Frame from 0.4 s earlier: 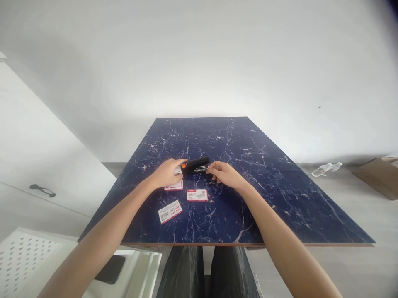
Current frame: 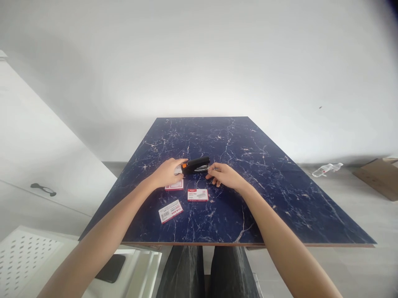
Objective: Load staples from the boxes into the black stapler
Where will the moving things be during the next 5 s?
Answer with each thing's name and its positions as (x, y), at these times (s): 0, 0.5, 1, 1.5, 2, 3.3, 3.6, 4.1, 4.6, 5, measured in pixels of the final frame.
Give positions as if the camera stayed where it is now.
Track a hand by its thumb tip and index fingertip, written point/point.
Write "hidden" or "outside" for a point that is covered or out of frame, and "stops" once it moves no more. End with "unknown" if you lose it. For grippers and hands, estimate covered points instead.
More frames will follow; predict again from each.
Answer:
black stapler with orange tip: (196, 166) (202, 169) stops
small white printed box: (178, 171) (184, 179) (185, 179) (189, 172) (180, 162) (165, 156) stops
red and white staple box: (198, 195) (198, 195) (198, 195) (198, 195) (198, 195) (197, 202) (196, 210) (195, 211) (195, 210) (196, 207)
red and white staple box: (174, 185) (178, 190) (176, 189) (176, 189) (176, 189) (176, 183) (190, 183) (191, 189) stops
red and white staple box: (170, 211) (170, 211) (170, 211) (170, 211) (170, 211) (170, 211) (170, 211) (170, 207) (197, 180) (194, 172)
left hand: (182, 174)/(188, 160) (191, 180)/(199, 166) (189, 182)/(196, 167) (189, 179)/(190, 172) (180, 168)/(182, 158) (184, 194)/(193, 175) (196, 195)/(202, 172) (168, 217)/(179, 199) (203, 193)/(205, 176) (197, 180)/(201, 163)
right hand: (208, 173)/(209, 173) (213, 167)/(213, 166) (213, 167)/(212, 167) (213, 168)/(211, 167) (214, 164)/(212, 158) (196, 203)/(196, 199) (197, 221)/(191, 208) (199, 226)/(193, 217) (199, 222)/(194, 213) (198, 219)/(193, 212)

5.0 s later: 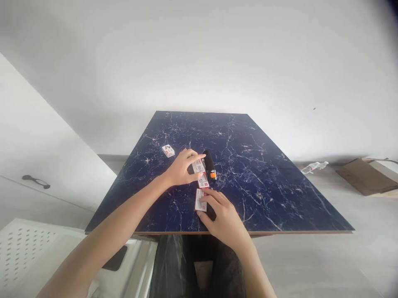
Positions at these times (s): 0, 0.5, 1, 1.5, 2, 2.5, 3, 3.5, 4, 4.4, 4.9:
small white printed box: (168, 151) (168, 151) (168, 151) (168, 151) (168, 151) (168, 151) (168, 151) (168, 151) (168, 151) (173, 151) (188, 158)
red and white staple box: (201, 199) (202, 199) (201, 201) (202, 199) (203, 208) (202, 206) (203, 173) stops
red and white staple box: (198, 166) (199, 174) (203, 180) (203, 179) (201, 173) (201, 172) (202, 181) stops
left hand: (202, 174)/(206, 158) (203, 186)/(199, 173) (204, 189)/(202, 177) (203, 187)/(203, 177) (202, 184)/(200, 174) (202, 184)/(201, 170) (199, 185)/(200, 166) (202, 184)/(198, 170) (203, 182)/(197, 171) (185, 152)/(182, 150) (192, 159)/(190, 153)
right hand: (204, 211)/(200, 204) (204, 210)/(200, 203) (205, 211)/(201, 205) (211, 216)/(203, 216) (207, 218)/(201, 212) (204, 217)/(197, 200) (205, 178)/(205, 171) (208, 161)/(210, 168) (209, 163)/(209, 169) (216, 154)/(214, 167) (216, 155)/(216, 166)

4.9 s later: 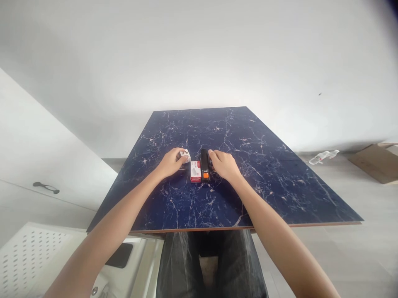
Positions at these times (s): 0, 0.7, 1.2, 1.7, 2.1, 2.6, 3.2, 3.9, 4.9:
black stapler with orange tip: (205, 165) (205, 165) (238, 152) (289, 141) (285, 145) (285, 145) (285, 145) (285, 145) (225, 142)
small white printed box: (185, 156) (196, 157) (228, 147) (273, 138) (265, 142) (265, 142) (265, 142) (265, 142) (212, 141)
red and white staple box: (195, 171) (195, 169) (231, 157) (277, 145) (276, 149) (276, 149) (276, 149) (276, 149) (218, 148)
red and white staple box: (196, 180) (196, 180) (232, 167) (255, 161) (274, 157) (274, 157) (274, 157) (274, 157) (218, 156)
red and white staple box: (196, 178) (196, 177) (231, 164) (254, 158) (275, 153) (275, 153) (275, 153) (275, 153) (218, 154)
left hand: (187, 156)/(186, 151) (196, 184)/(195, 150) (233, 172)/(231, 141) (278, 159)/(270, 136) (186, 151)/(189, 145) (193, 161)/(191, 145) (193, 162)/(190, 145) (195, 160)/(194, 149) (159, 147)/(160, 140)
right hand: (211, 150)/(212, 162) (208, 152)/(210, 163) (238, 159)/(243, 144) (288, 143)/(300, 137) (225, 152)/(227, 136) (195, 163)/(196, 143) (195, 161)/(199, 145) (198, 161)/(198, 146) (223, 141)/(226, 146)

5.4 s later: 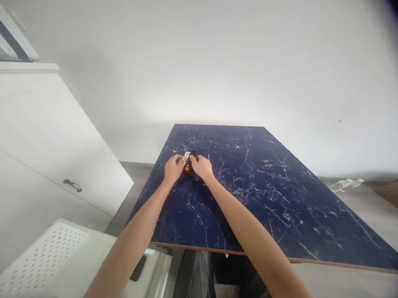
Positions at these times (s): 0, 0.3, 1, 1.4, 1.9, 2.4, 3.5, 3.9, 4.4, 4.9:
black stapler with orange tip: (191, 162) (192, 162) (193, 162) (193, 163) (194, 163) (195, 163) (205, 166) stops
red and white staple box: (185, 161) (183, 161) (184, 159) (182, 161) (174, 154) (178, 153) (196, 160) (195, 157) stops
left hand: (182, 160)/(184, 158) (187, 166)/(186, 155) (181, 163)/(183, 157) (182, 163)/(181, 158) (171, 156)/(172, 151) (173, 153)/(173, 151) (189, 160)/(188, 157) (187, 157)/(187, 155) stops
right hand: (194, 156)/(196, 160) (203, 160)/(199, 152) (205, 157)/(198, 154) (207, 161)/(201, 158) (207, 160)/(201, 156) (208, 159)/(203, 156) (206, 158)/(203, 157) (205, 160)/(203, 154) (201, 161)/(201, 153) (200, 161)/(201, 151)

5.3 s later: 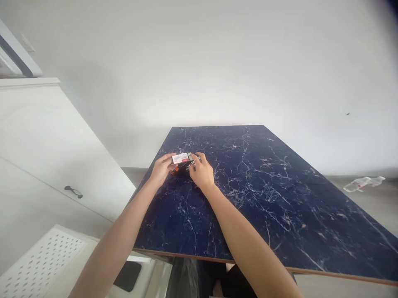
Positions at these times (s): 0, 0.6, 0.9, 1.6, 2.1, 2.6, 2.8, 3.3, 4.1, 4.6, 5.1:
red and white staple box: (180, 158) (185, 158) (184, 158) (182, 154) (166, 153) hidden hidden hidden (143, 181) stops
left hand: (175, 158)/(176, 155) (177, 159)/(178, 156) (177, 159)/(178, 156) (176, 158)/(178, 154) (169, 154)/(169, 151) (168, 164)/(171, 161) (174, 166)/(176, 161) (163, 161)/(170, 160) (162, 158)/(166, 157) (181, 169)/(184, 161) (183, 173)/(185, 159)
right hand: (195, 164)/(191, 154) (195, 166)/(192, 153) (195, 165)/(193, 153) (192, 163)/(188, 155) (193, 163)/(196, 150) (196, 165)/(198, 155) (195, 167)/(195, 155) (195, 166)/(196, 155) (198, 165)/(201, 153) (196, 167)/(195, 155) (196, 167)/(193, 156)

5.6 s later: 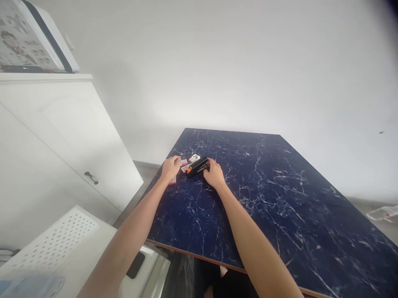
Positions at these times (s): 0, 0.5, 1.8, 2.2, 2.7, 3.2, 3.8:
black stapler with orange tip: (198, 166) (196, 167) (244, 177) (237, 178) (235, 178) (235, 178) (226, 178)
small white printed box: (194, 158) hidden (237, 188) (237, 188) (235, 195) (244, 185) hidden
red and white staple box: (185, 168) (185, 168) (185, 168) (185, 168) (185, 168) (223, 201) (232, 200)
red and white staple box: (183, 162) hidden (220, 187) (216, 187) (215, 187) (217, 185) (207, 188)
right hand: (207, 172)/(206, 160) (209, 171)/(207, 158) (252, 185)/(252, 182) (248, 186)/(243, 176) (241, 199)/(225, 191) (231, 208)/(227, 204) (231, 205)/(235, 202)

